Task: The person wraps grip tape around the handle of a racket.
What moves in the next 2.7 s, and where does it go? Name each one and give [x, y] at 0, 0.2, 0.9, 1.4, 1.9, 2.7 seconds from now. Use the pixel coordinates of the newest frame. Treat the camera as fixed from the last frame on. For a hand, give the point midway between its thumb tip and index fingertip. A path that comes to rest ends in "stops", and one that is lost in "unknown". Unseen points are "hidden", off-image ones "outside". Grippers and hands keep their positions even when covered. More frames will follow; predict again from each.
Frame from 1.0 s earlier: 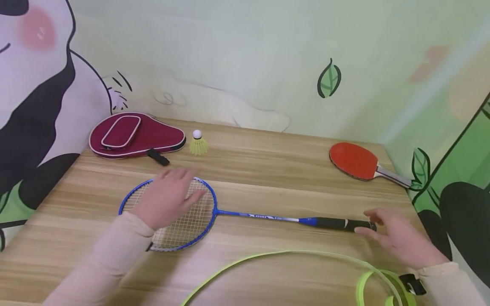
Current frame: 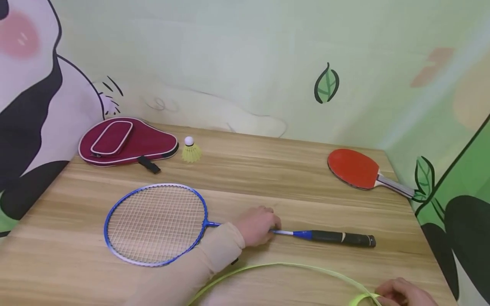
blue badminton racket: [240, 228] [241, 228] [213, 176] [196, 165] [190, 160] [193, 162]
neon yellow grip tape: [329, 268] [332, 267] [318, 223] [326, 209] [329, 206] [286, 209]
left hand: [271, 227] [272, 225] [252, 172] [239, 156] [238, 154] [248, 156]

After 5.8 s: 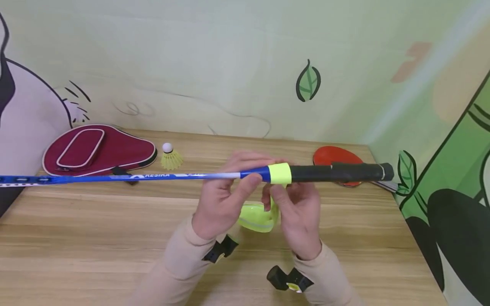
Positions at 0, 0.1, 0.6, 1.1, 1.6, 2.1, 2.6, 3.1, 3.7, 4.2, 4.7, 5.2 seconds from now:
blue badminton racket: [157, 177] [156, 176] [153, 173] [150, 187] [151, 186] [162, 163] [154, 161] [141, 179] [153, 166] [154, 168] [156, 168] [154, 176]
neon yellow grip tape: [268, 212] [263, 213] [267, 212] [270, 217] [275, 215] [275, 204] [275, 204] [267, 192] [265, 212] [266, 211] [267, 211] [273, 193]
left hand: [264, 171] [264, 174] [267, 178] [263, 170] [261, 167] [263, 168] [256, 168] [247, 162] [255, 169] [256, 170] [256, 163] [258, 174]
right hand: [268, 173] [272, 169] [272, 181] [270, 176] [270, 178] [271, 176] [266, 179] [261, 189] [269, 171] [270, 173] [269, 180] [267, 183]

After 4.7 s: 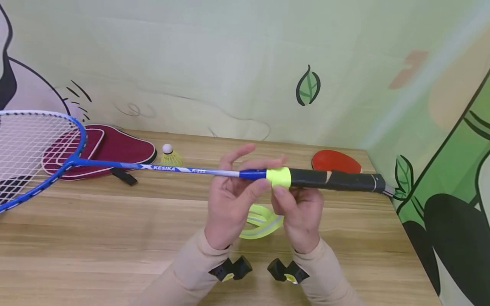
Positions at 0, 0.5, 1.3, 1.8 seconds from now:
blue badminton racket: [159, 168] [157, 176] [162, 161] [160, 157]
neon yellow grip tape: [268, 212] [275, 194] stops
left hand: [258, 164] [260, 175] [258, 167] [257, 161]

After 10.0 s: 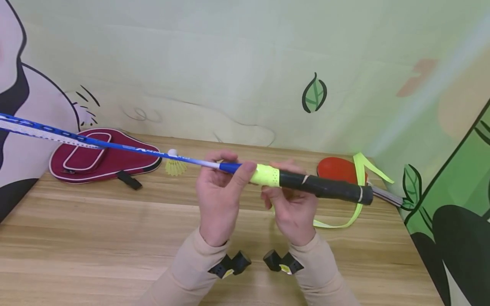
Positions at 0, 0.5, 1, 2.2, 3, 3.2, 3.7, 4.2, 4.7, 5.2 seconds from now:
neon yellow grip tape: [265, 175] [269, 169] [268, 172] [271, 167] [271, 170] [269, 171] [267, 168] [265, 172] [266, 168] [266, 171]

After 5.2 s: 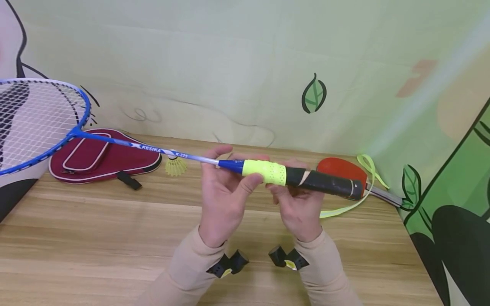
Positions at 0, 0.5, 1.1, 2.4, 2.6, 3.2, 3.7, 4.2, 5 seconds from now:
blue badminton racket: [149, 148] [145, 148] [147, 144] [141, 150] [140, 149] stops

